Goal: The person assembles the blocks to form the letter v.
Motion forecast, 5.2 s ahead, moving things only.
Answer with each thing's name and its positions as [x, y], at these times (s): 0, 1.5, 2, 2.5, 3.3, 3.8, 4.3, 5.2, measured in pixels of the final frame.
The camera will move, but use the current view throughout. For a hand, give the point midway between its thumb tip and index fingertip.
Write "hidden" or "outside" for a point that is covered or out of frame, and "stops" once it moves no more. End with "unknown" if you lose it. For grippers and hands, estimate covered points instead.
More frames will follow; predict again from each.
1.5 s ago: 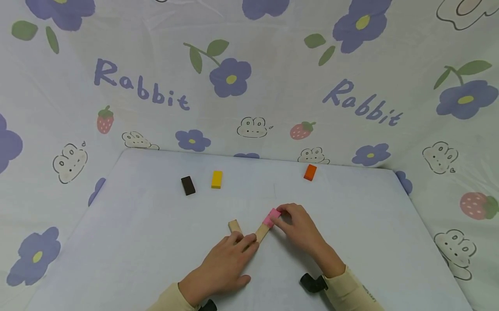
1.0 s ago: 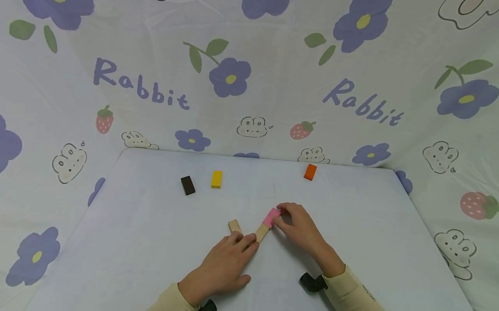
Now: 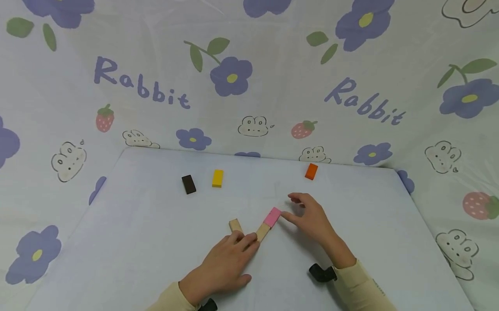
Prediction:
right hand: [286, 201] [312, 177] [314, 174] [315, 172] stops

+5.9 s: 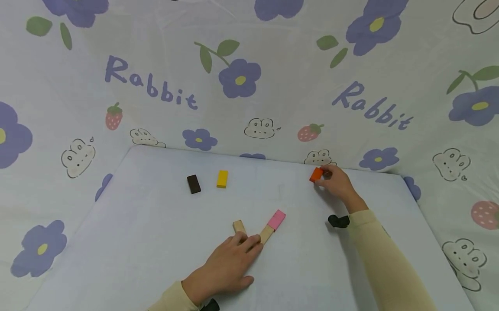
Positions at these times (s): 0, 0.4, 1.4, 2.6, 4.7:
orange block: [316, 175] [316, 175] [316, 178] hidden [305, 189]

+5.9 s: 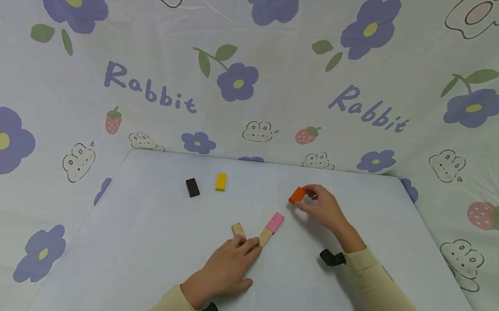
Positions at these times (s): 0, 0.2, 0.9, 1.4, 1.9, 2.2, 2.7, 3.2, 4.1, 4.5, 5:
orange block: [297, 195] [296, 197] [291, 201] [288, 204] stops
left hand: [261, 255] [261, 254] [262, 255] [261, 255] [262, 254] [262, 255] [262, 255] [262, 254] [264, 248] [258, 228] [235, 205]
right hand: [300, 192] [299, 194] [294, 198] [291, 201] [290, 202] [289, 203] [289, 203] [291, 203] [294, 201] [287, 207] [271, 221]

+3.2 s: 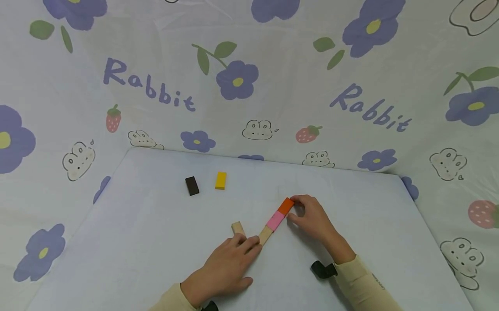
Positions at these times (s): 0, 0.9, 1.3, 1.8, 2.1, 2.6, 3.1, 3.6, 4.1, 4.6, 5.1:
left hand: [262, 253] [263, 247] [257, 226] [234, 203] [226, 199] [218, 191] [209, 185] [205, 182] stops
right hand: [291, 202] [293, 200] [287, 206] [271, 220] [266, 229] [256, 242] [251, 246] stops

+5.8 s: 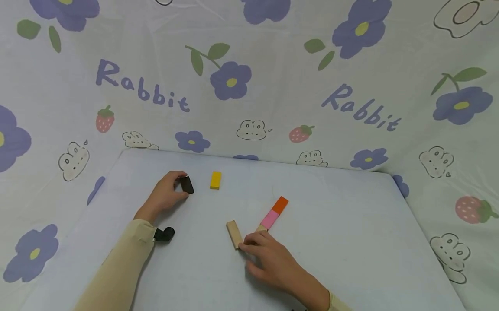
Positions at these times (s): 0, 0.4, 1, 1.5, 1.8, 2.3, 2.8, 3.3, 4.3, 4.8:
dark brown block: [187, 185] [187, 185] [191, 189] [195, 192] [198, 193] [204, 196] [209, 199] [215, 202] [224, 210] [225, 211]
left hand: [197, 181] [197, 181] [200, 184] [205, 188] [208, 189] [214, 191] [218, 194] [224, 197] [232, 204] unknown

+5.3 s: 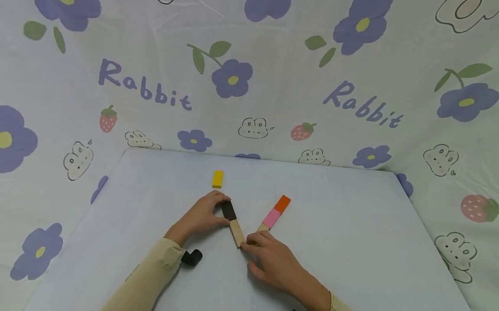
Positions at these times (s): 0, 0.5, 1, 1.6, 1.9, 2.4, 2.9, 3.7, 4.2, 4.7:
left hand: [236, 205] [236, 206] [235, 205] [230, 198] [224, 189] [223, 180] stops

